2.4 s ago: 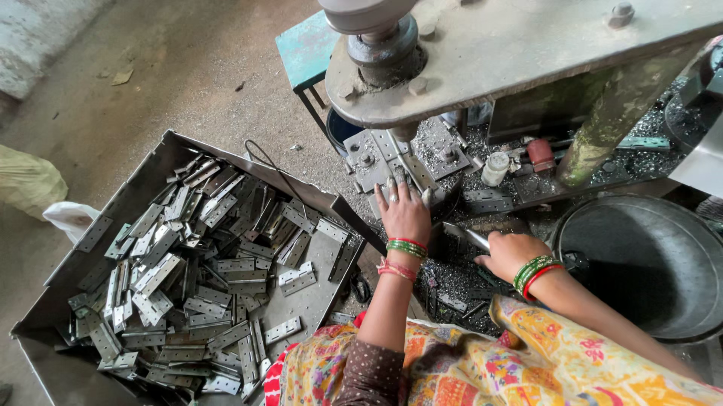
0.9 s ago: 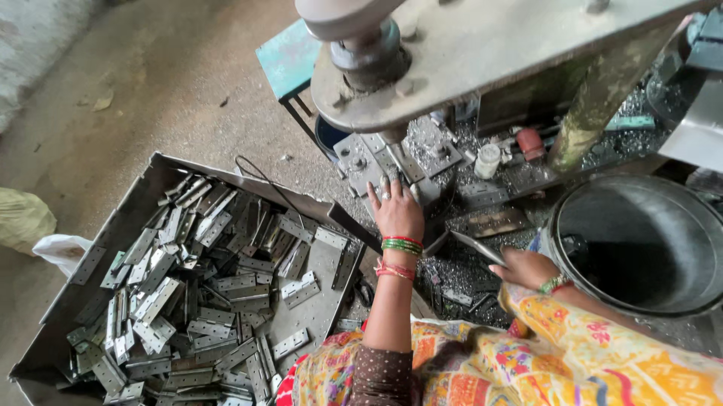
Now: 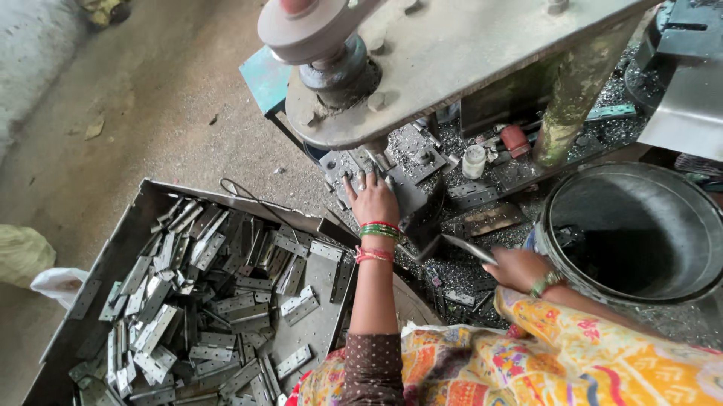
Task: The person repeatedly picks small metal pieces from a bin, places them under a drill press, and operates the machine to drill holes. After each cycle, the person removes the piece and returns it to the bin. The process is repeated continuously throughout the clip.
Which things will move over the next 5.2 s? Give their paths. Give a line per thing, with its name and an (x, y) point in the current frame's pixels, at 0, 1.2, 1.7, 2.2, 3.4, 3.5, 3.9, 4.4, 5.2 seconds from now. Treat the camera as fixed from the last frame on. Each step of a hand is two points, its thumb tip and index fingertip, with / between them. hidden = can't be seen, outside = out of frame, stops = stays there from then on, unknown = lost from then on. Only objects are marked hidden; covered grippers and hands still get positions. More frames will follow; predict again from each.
drill press lever handle: (472, 250) (461, 233) (468, 239) (463, 237) (480, 251) (482, 244) (477, 237) (471, 239) (465, 235)
steel hinge: (364, 166) (372, 197) (389, 182) (384, 175) (362, 166) (364, 158) stops
steel hinge: (323, 267) (323, 267) (323, 267) (323, 267) (323, 267) (323, 267) (314, 275) (326, 210) (395, 184)
left hand: (383, 187)/(382, 184) (385, 213)/(365, 199) (410, 197)/(386, 185) (404, 193)/(388, 183) (391, 193)/(389, 191) (396, 198)/(393, 195) (331, 288)/(322, 282) (339, 240)/(333, 232) (408, 201)/(393, 193)
right hand: (481, 266)/(495, 262) (467, 244)/(481, 226) (480, 258)/(493, 239) (483, 261)/(498, 247) (493, 266)/(508, 258) (494, 268)/(509, 262) (491, 258)/(514, 249) (482, 260)/(501, 251) (478, 256)/(498, 244)

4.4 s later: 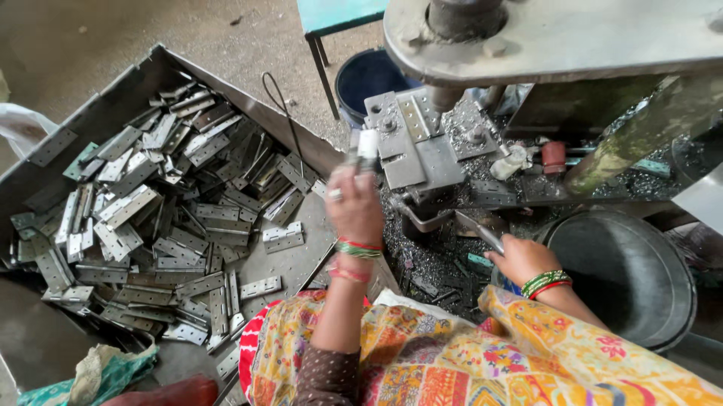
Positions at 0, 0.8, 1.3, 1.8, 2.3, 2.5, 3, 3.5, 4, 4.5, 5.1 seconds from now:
drill press lever handle: (482, 231) (481, 225) (475, 239) (477, 236) (481, 230) (480, 227) (485, 225) (483, 220) (485, 223) (479, 238) (480, 246)
steel hinge: (419, 116) (419, 116) (416, 113) (409, 100) hidden hidden hidden hidden hidden hidden hidden
steel hinge: (365, 150) (436, 152) (435, 151) (425, 138) (415, 109) (414, 116) (421, 116) (439, 153) (443, 160) (435, 149) (438, 152)
left hand: (368, 186)/(366, 175) (445, 172)/(430, 160) (449, 165)/(430, 166) (437, 159)/(427, 155) (436, 152)/(428, 150) (431, 151)/(425, 150) (440, 158)/(428, 159) (444, 170)/(440, 164) (458, 190)/(432, 164) (450, 174)/(434, 171) (448, 179)/(435, 173)
right hand: (487, 254)/(507, 252) (486, 249)/(508, 244) (485, 264)/(503, 263) (485, 260)/(504, 257) (485, 261)/(503, 260) (490, 254)/(509, 251) (492, 240)/(509, 238) (492, 227)/(512, 218) (489, 232)/(509, 219) (485, 263)/(504, 258) (488, 268)/(500, 262)

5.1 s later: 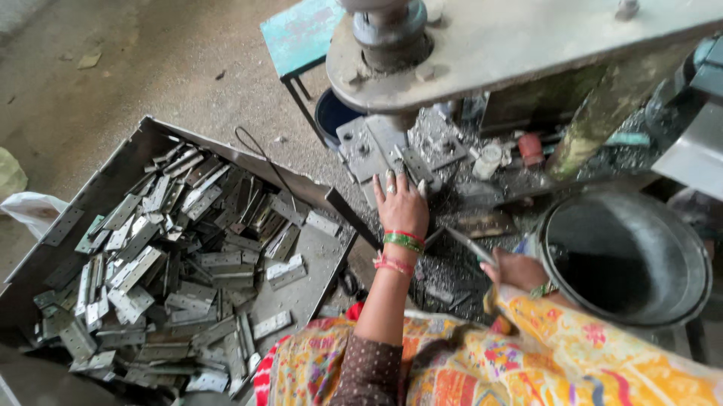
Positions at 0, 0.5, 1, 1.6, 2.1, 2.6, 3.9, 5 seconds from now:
drill press lever handle: (472, 246) (472, 243) (472, 242) (476, 246) (482, 229) (478, 227) (469, 229) (475, 236)
steel hinge: (408, 164) (398, 149) (390, 137) (381, 140) (389, 133) (389, 133) (389, 133) (384, 126)
steel hinge: (286, 272) (286, 272) (286, 272) (286, 272) (285, 268) (289, 239) (421, 172) (404, 154)
left hand: (422, 188)/(410, 184) (412, 173)/(404, 173) (404, 168)/(400, 170) (405, 177)/(406, 171) (298, 255)/(266, 252) (314, 257)/(297, 250) (420, 198)/(410, 190) (417, 176)/(410, 173)
right hand: (483, 267)/(495, 258) (481, 258)/(498, 253) (480, 259)/(497, 255) (489, 267)/(504, 261) (491, 249)/(518, 247) (486, 249)/(513, 246) (478, 255)/(499, 247) (491, 263)/(510, 258)

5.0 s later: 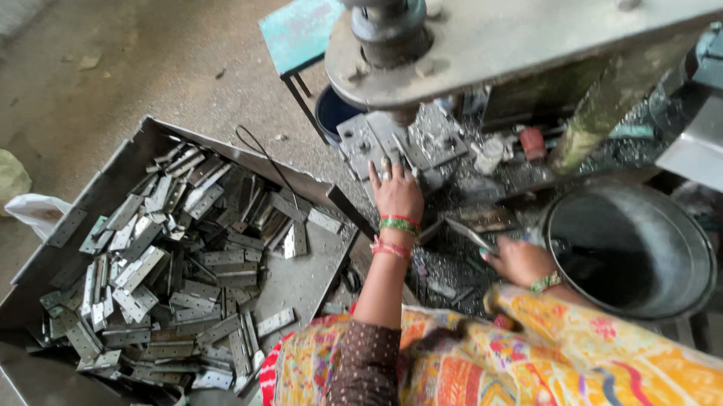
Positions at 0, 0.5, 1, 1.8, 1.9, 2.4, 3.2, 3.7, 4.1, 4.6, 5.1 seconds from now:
steel hinge: (398, 153) (396, 151) (391, 140) (386, 137) (394, 149) (404, 167) (407, 166) (406, 159) (396, 150) (390, 130) (382, 138)
left hand: (412, 175)/(405, 173) (408, 175)/(402, 173) (402, 167)/(397, 166) (401, 165)/(397, 166) (414, 181)/(410, 178) (409, 185)/(404, 178) (427, 181)/(408, 180) (422, 180)/(408, 185) (413, 176)/(405, 171) (407, 173)/(402, 172) (405, 173)/(402, 169)
right hand: (485, 260)/(505, 256) (483, 258)/(499, 254) (483, 263)/(500, 260) (478, 257)/(500, 250) (475, 241)/(498, 236) (469, 234)/(487, 224) (478, 255)/(497, 245) (481, 257)/(497, 252) (479, 264)/(498, 262) (479, 257)/(496, 252) (487, 266)/(499, 258)

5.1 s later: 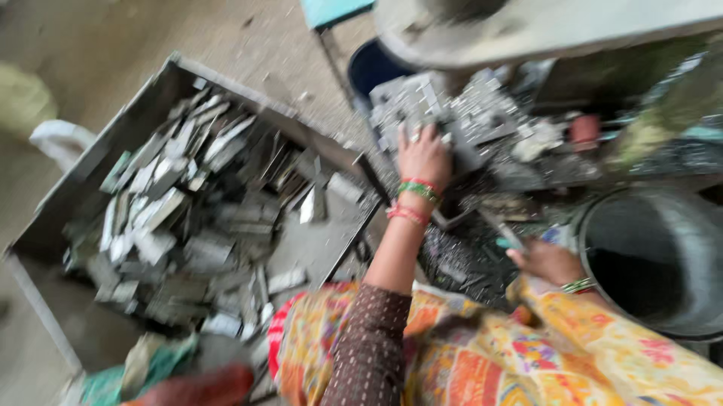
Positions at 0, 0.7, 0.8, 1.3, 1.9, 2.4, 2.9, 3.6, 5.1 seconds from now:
drill press lever handle: (502, 228) (510, 219) (512, 219) (498, 217) (495, 215) (498, 231) (503, 221) (499, 213) (499, 214)
steel hinge: (424, 104) (429, 102) (429, 102) (429, 102) (429, 102) (424, 95) (418, 80) hidden hidden
steel hinge: (313, 204) (303, 209) (301, 204) (346, 177) (456, 147) (448, 132) (443, 113) (432, 108) (442, 143)
left hand: (444, 145)/(440, 141) (320, 217)/(315, 211) (318, 216)/(315, 211) (326, 199)/(316, 177) (466, 172)/(444, 161) (464, 160)/(441, 149) (448, 152)/(441, 141) (439, 149)/(433, 146) (440, 179)/(425, 153)
right hand: (512, 254)/(525, 247) (519, 244)/(546, 243) (520, 245)/(547, 244) (506, 243)/(526, 238) (503, 241)/(524, 237) (506, 258)/(522, 255) (508, 250)/(525, 247) (508, 242)/(529, 238) (506, 233)/(529, 228)

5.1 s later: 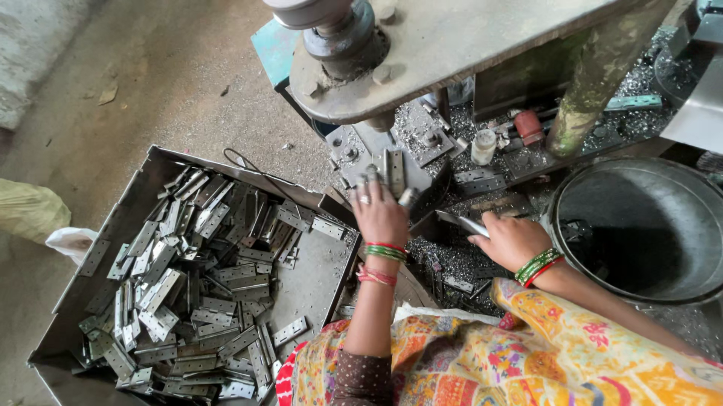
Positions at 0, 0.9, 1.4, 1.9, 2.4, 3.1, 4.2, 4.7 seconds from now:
drill press lever handle: (463, 223) (466, 226) (475, 235) (477, 239) (476, 233) (474, 225) hidden hidden
steel hinge: (390, 173) (409, 182) (398, 169) (397, 168) (392, 154) (375, 138) (372, 155) hidden
left hand: (401, 204)/(382, 183) (422, 203)/(408, 196) (411, 187)/(403, 188) (412, 186)/(405, 187) (406, 177)/(403, 176) (402, 170)/(397, 174) (347, 304)/(336, 292) (349, 289)/(336, 278)
right hand: (474, 239)/(493, 230) (479, 251)/(498, 237) (489, 254)/(507, 247) (492, 257)/(506, 246) (489, 254)/(503, 250) (486, 254)/(501, 247) unknown

